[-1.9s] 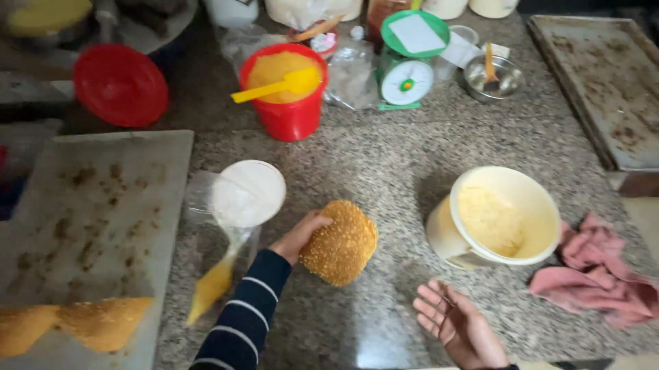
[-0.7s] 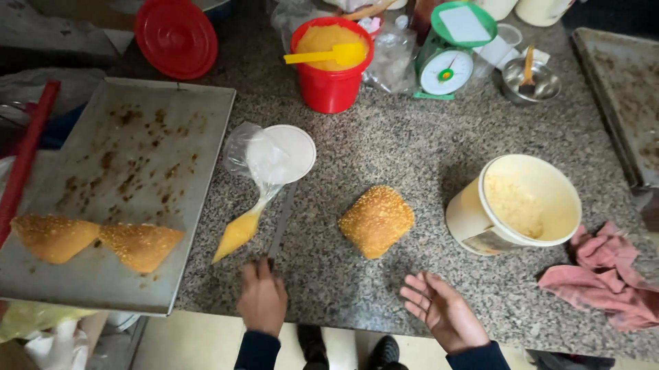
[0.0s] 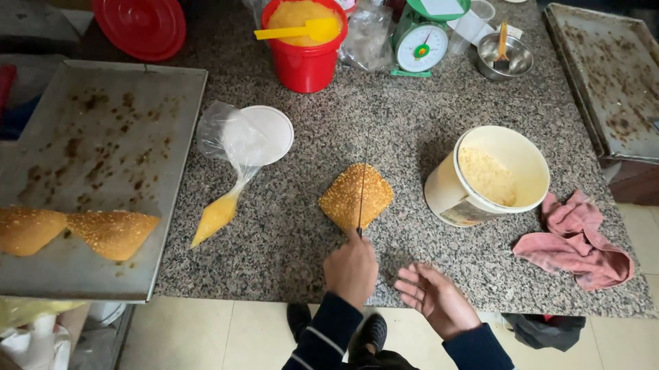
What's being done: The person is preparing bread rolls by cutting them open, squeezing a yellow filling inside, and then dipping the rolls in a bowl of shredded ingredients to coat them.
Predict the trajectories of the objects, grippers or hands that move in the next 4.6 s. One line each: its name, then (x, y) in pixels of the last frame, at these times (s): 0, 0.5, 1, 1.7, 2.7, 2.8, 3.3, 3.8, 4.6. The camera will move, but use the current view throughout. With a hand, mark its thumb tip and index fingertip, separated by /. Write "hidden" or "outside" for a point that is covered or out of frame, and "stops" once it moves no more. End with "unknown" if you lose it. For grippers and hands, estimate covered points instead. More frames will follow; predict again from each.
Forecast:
left hand: (368, 238)/(360, 247) (367, 238)/(356, 239) (366, 243)/(352, 236) (368, 243)/(353, 237) (372, 245)/(354, 240) (373, 241)/(357, 237) (373, 248)/(354, 241) (375, 241)/(357, 238) (373, 238)/(362, 242)
right hand: (417, 266)/(411, 267) (416, 270)/(411, 272) (390, 230)/(394, 223) (362, 217)/(364, 192) stops

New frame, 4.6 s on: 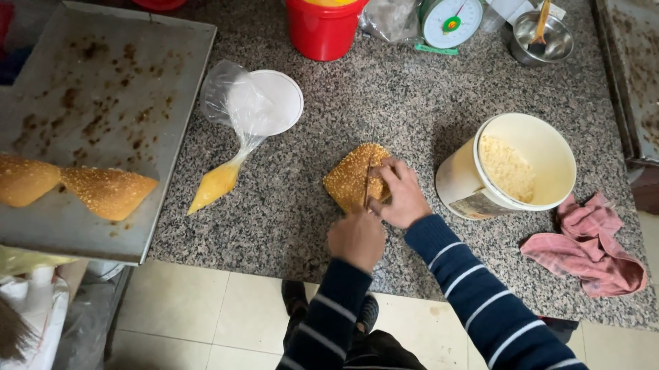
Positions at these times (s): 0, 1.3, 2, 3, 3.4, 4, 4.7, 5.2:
black-handled serrated knife: (367, 189) (365, 191) (365, 195) (359, 209) (358, 209) (354, 232) (348, 259) (347, 262)
left hand: (376, 221)/(364, 224) (373, 219)/(368, 228) (371, 221)/(363, 227) (370, 235)/(355, 232) (364, 234)/(354, 235) (360, 254)/(350, 256) (352, 293)/(340, 281) (356, 295)/(337, 292)

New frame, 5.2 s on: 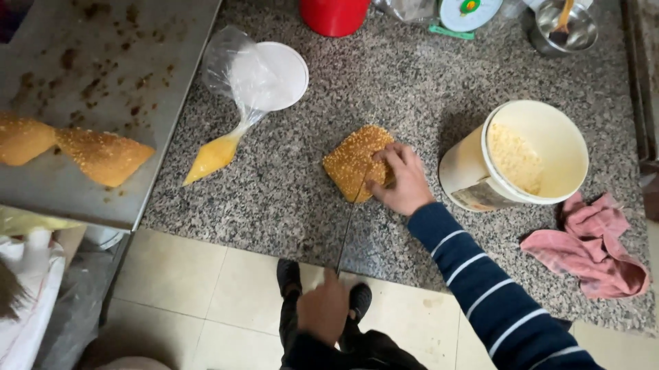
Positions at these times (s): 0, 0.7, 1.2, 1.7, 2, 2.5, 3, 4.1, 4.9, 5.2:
sesame bread roll half: (375, 166) (375, 166) (387, 176) (397, 140) (391, 138) (421, 144) (402, 152) (395, 161) (412, 138) (417, 137)
black-handled serrated knife: (342, 250) (292, 211) (303, 136) (389, 12) stops
clear piping bag of yellow filling: (233, 136) (233, 136) (233, 136) (233, 136) (233, 136) (234, 133) (182, 117) (333, 114) (304, 134) (272, 134)
left hand: (349, 283)/(330, 279) (265, 267)/(256, 251) (277, 201)/(268, 189) (386, 162)/(377, 143) (384, 175)/(360, 142) (248, 143)/(231, 126) (184, 122)/(189, 124) (341, 64)/(392, 138) (309, 102)/(375, 160) (271, 94)/(335, 156)
right hand: (367, 183)/(374, 160) (398, 137)/(398, 151) (402, 151)/(392, 161) (440, 132)/(408, 128) (426, 155)/(399, 129) (446, 154)/(417, 133) (426, 166)/(403, 143) (399, 194)/(376, 161) (420, 169)/(398, 137) (433, 162)/(407, 127)

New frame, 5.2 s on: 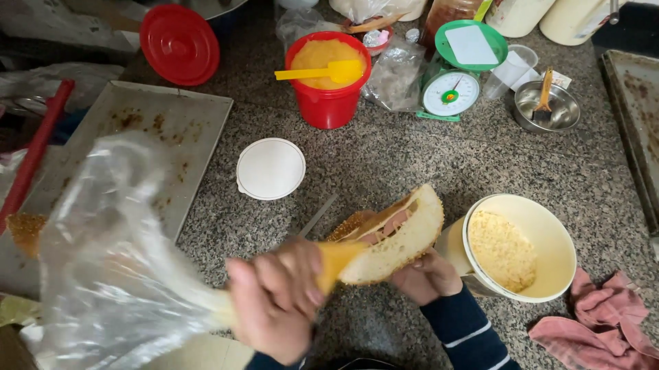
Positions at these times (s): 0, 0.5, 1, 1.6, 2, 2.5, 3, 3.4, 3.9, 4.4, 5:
sesame bread roll half: (395, 238) (395, 232) (397, 232) (409, 238) (375, 246) (395, 228) (419, 224) (452, 208) (516, 232) (488, 249) (487, 248)
clear piping bag of yellow filling: (227, 306) (222, 324) (184, 290) (250, 225) stops
cream plastic tub of shredded topping: (511, 248) (511, 248) (511, 248) (511, 248) (511, 248) (511, 248) (532, 265) (486, 240) (492, 249) (493, 243) (493, 243)
left hand: (229, 266)/(288, 310) (227, 283)/(292, 331) (190, 248)/(252, 291) (262, 237)/(246, 216) (381, 286)/(341, 222) (404, 269)/(344, 198) (434, 262)/(371, 196) (459, 250)/(403, 173) (504, 262)/(523, 202) (487, 268)/(501, 232) (478, 270)/(498, 234)
right hand: (411, 264)/(387, 226) (417, 258)/(392, 210) (420, 259)/(397, 207) (436, 262)/(396, 225) (401, 279)/(367, 253) (439, 318)/(430, 316) (551, 292)/(557, 279) (497, 265)/(510, 271) (516, 266)/(503, 271) (531, 277)/(523, 281) (532, 279)/(528, 281)

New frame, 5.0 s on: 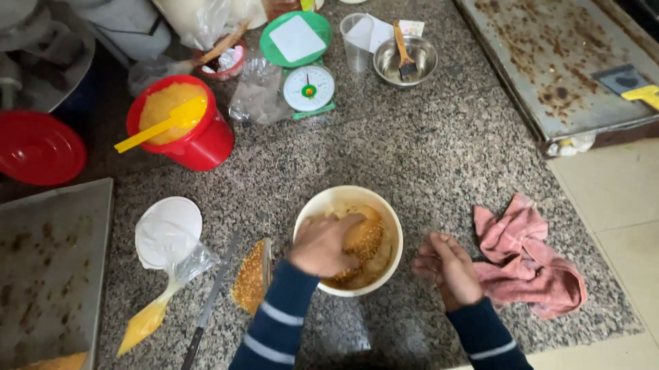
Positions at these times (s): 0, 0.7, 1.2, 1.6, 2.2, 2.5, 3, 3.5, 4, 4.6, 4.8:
sesame bread roll half: (359, 236) (302, 238) (295, 250) (292, 255) (309, 270) (313, 274) (298, 268) (310, 274) (315, 278) (313, 284) (298, 282)
left hand: (354, 263)/(368, 217) (291, 270)/(257, 185) (289, 278)/(258, 188) (274, 279)/(248, 196) (294, 295)/(278, 203) (294, 298)/(281, 207) (292, 293)/(278, 204) (298, 298)/(284, 210) (293, 301)/(283, 212) (288, 310)/(282, 217) (284, 309)/(278, 224)
right hand: (432, 236)/(431, 239) (382, 233)/(379, 216) (327, 255)/(328, 256) (364, 255)/(356, 244) (294, 237)/(299, 233) (305, 229)/(303, 229) (311, 276)/(305, 271) (293, 251)/(314, 228) (307, 241)/(309, 225) (347, 220)/(339, 219) (408, 204)/(399, 210)

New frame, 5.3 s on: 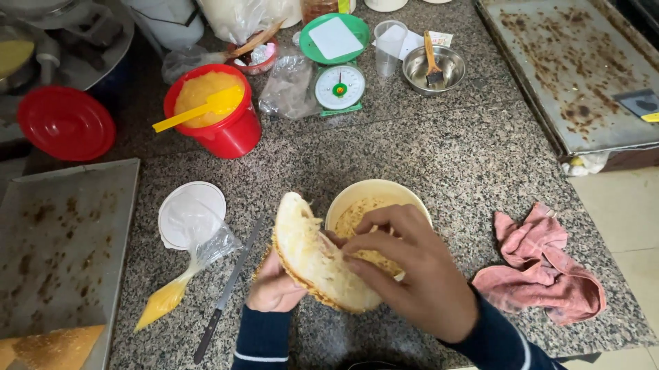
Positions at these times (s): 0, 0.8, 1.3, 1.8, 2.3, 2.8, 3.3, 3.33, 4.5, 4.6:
sesame bread roll half: (319, 257) (333, 272) (338, 280) (338, 285) (338, 290) (229, 320) (27, 313) (23, 309) (49, 287) (61, 287)
left hand: (315, 283)/(320, 216) (316, 293)/(309, 205) (319, 299)/(312, 206) (320, 304)/(315, 211) (312, 316)/(303, 226) (225, 357)/(209, 285) (7, 342)/outside (2, 337)/outside (37, 294)/(35, 290) (41, 309)/(39, 304)
right hand: (349, 263)/(345, 250) (341, 242)/(359, 219) (331, 241)/(334, 222) (320, 257)/(322, 255) (318, 242)/(325, 205) (256, 290)/(247, 253) (159, 281)/(154, 267) (145, 289)/(141, 272) (20, 289)/(19, 294) (18, 285)/(26, 295)

